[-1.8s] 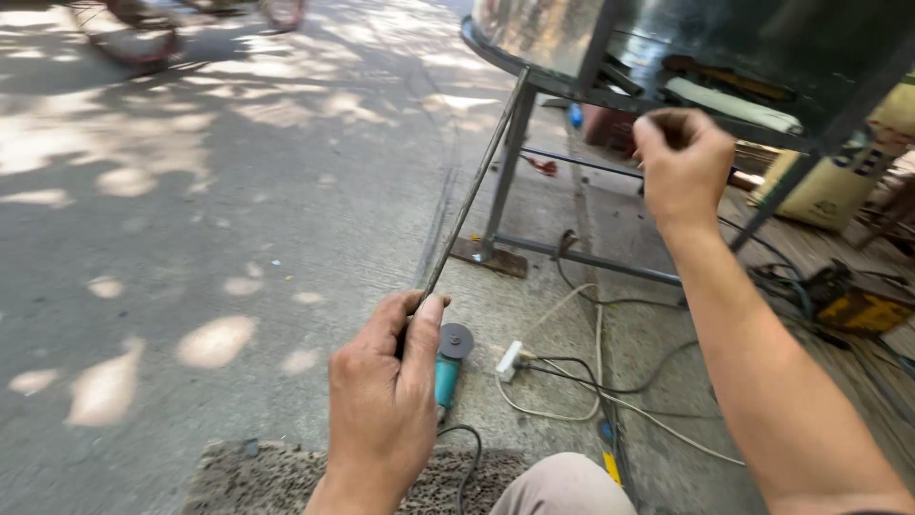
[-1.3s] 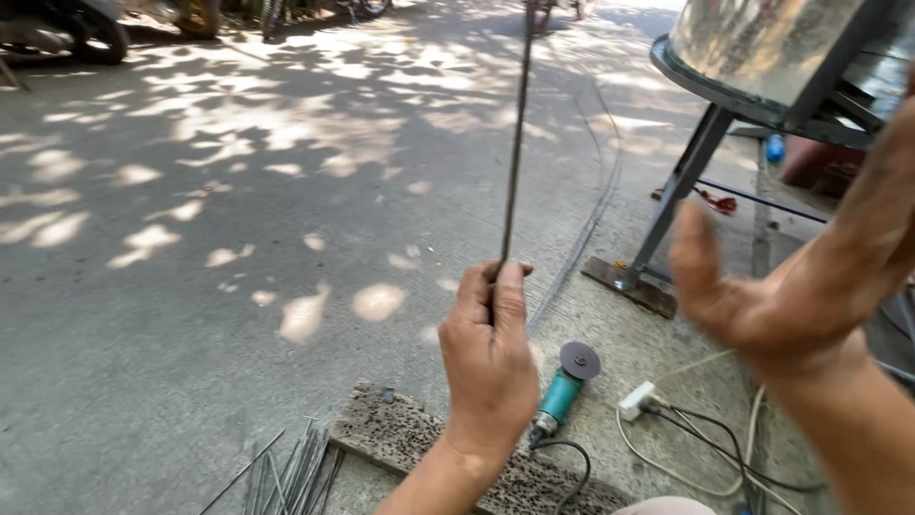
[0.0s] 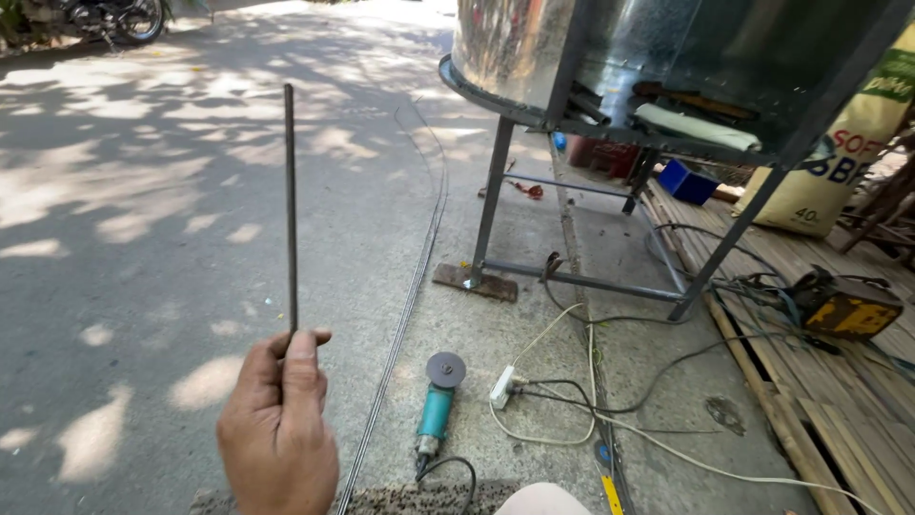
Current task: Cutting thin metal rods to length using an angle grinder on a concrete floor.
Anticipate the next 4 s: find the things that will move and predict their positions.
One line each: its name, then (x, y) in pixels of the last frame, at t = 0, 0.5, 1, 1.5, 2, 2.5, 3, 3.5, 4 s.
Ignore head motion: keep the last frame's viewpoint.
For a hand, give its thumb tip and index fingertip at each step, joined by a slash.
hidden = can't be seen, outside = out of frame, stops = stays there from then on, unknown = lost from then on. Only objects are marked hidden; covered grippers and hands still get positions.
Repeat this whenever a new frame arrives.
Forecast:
short metal rod: (292, 217) (258, 208) (246, 261) (232, 236) (239, 262) (256, 275) (270, 281) (254, 290) (267, 284)
left hand: (305, 347)/(331, 342) (278, 349)/(301, 345) (245, 383)/(271, 382) (238, 357)/(263, 364) (239, 367)/(262, 372) (256, 381)/(282, 390) (264, 387)/(287, 395) (250, 388)/(267, 405) (261, 382)/(279, 391)

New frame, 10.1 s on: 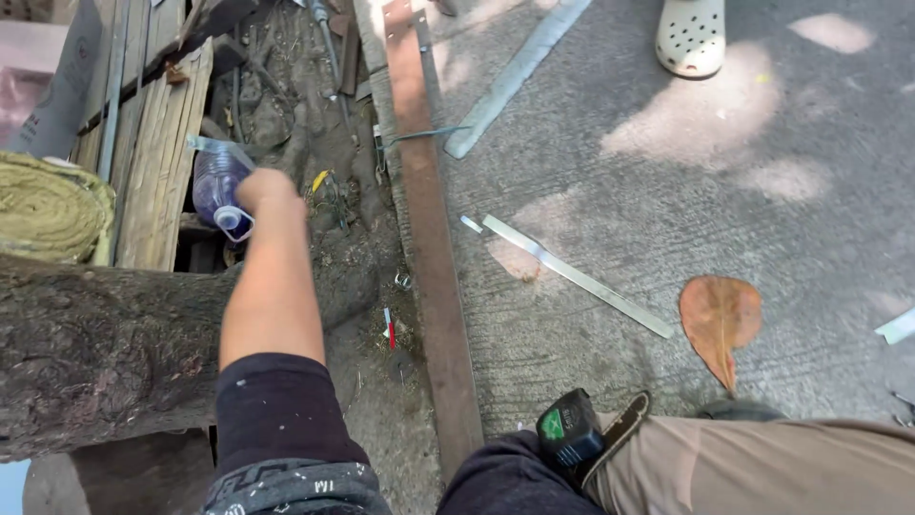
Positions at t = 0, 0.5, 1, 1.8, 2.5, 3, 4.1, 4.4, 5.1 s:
short metal rod: hidden (133, 87) outside outside outside outside hidden hidden hidden
left hand: (288, 200)/(275, 194) (172, 133)/(187, 148) outside outside outside outside outside outside outside

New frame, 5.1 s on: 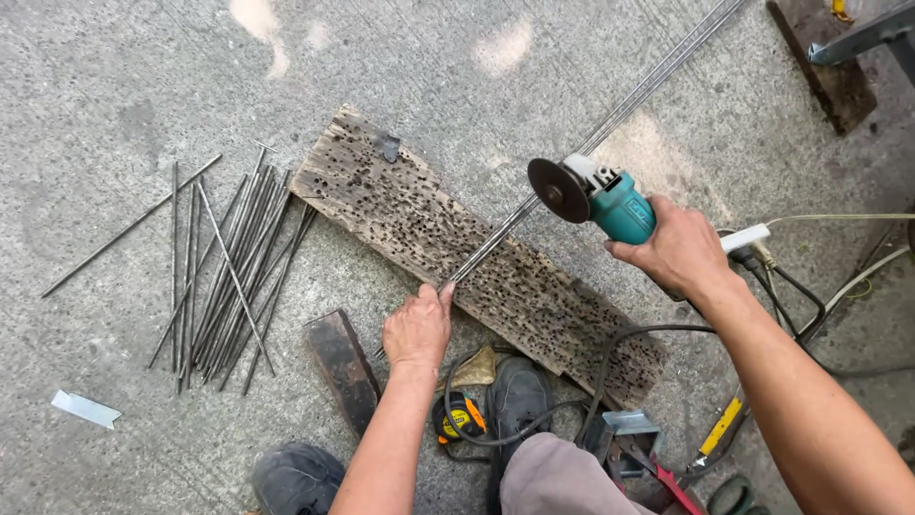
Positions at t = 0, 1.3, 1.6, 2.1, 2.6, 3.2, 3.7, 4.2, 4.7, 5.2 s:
short metal rod: hidden hidden hidden hidden (455, 268) (399, 247) stops
bundle of long thin metal rods: (589, 146) (576, 159) (575, 162) (580, 153) (566, 155) (570, 160) (567, 164) (571, 163) stops
teal angle grinder: (612, 205) (594, 215) (601, 222) (587, 208) (615, 225) (601, 226) (596, 225) (594, 224) (586, 217) (584, 217)
left hand: (453, 289)/(430, 309) (453, 289)/(429, 309) (453, 289)/(429, 309) (454, 290)/(430, 311) (424, 286)/(404, 300) (446, 290)/(413, 308) (448, 292)/(422, 318) stops
right hand: (613, 250)/(642, 215) (595, 260)/(629, 228) (602, 268)/(637, 236) (587, 253)/(622, 223) (613, 274)/(640, 242) (608, 271)/(633, 235) (602, 269)/(627, 229) (600, 269)/(628, 232) (590, 262)/(619, 230) (587, 265)/(617, 234)

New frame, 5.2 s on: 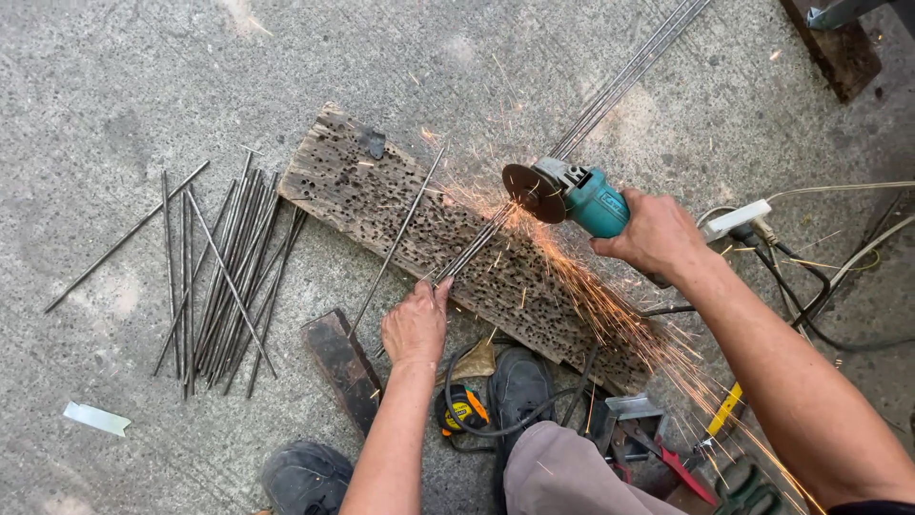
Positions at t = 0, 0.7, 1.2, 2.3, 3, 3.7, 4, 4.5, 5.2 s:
bundle of long thin metal rods: (572, 140) (581, 133) (577, 139) (579, 131) (582, 124) (600, 82) (600, 82) (600, 82) (623, 68)
teal angle grinder: (586, 200) (584, 199) (591, 209) (590, 204) (592, 211) (629, 219) (633, 228) (640, 227) (656, 201)
small bunch of short rod pieces: hidden hidden hidden hidden hidden (320, 204) (226, 241) hidden hidden
left hand: (452, 283)/(428, 305) (454, 285)/(430, 308) (453, 284)/(429, 304) (453, 282)/(430, 303) (452, 282)/(431, 303) (314, 260)/(314, 295) (237, 300)/(211, 286) (411, 238)/(381, 215) (546, 237)/(534, 219)
right hand: (590, 250)/(620, 216) (589, 247)/(619, 211) (596, 252)/(627, 216) (591, 251)/(626, 220) (596, 256)/(633, 225) (620, 251)/(647, 230) (626, 265)/(651, 245) (629, 251)/(632, 251) (644, 207)/(636, 221)

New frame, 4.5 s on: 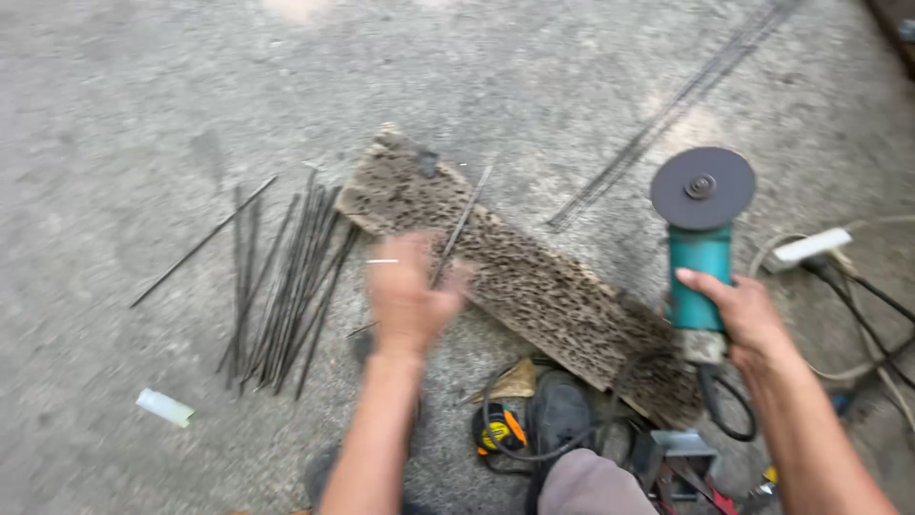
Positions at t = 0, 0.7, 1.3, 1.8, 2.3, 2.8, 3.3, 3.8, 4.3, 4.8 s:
bundle of long thin metal rods: (675, 109) (691, 90) (690, 78) (684, 96) (681, 106) (595, 193) (598, 189) (605, 192) (600, 198) (599, 200)
teal angle grinder: (701, 257) (722, 229) (735, 229) (725, 234) (717, 235) stops
rusty flat steel bar: (366, 351) (366, 351) (366, 351) (366, 351) (366, 351) (366, 351) (380, 340) (414, 371) (425, 370) (382, 361)
left hand: (460, 256)/(433, 233) (596, 260)/(585, 241) (565, 191)/(557, 190) (572, 205)/(568, 211) (545, 255)/(531, 262) (456, 332)/(450, 330) (416, 356)/(375, 356) (410, 370)/(399, 360) (421, 368)/(415, 353) (400, 354)/(375, 354)
right hand: (687, 281)/(691, 281) (706, 235)/(697, 247) (706, 245)/(716, 252) (666, 255)/(697, 261) (677, 253)/(705, 266) (593, 214)/(594, 220) (587, 194)/(585, 191) (590, 200)/(594, 200) (587, 206)/(591, 207) (583, 209)/(587, 207)

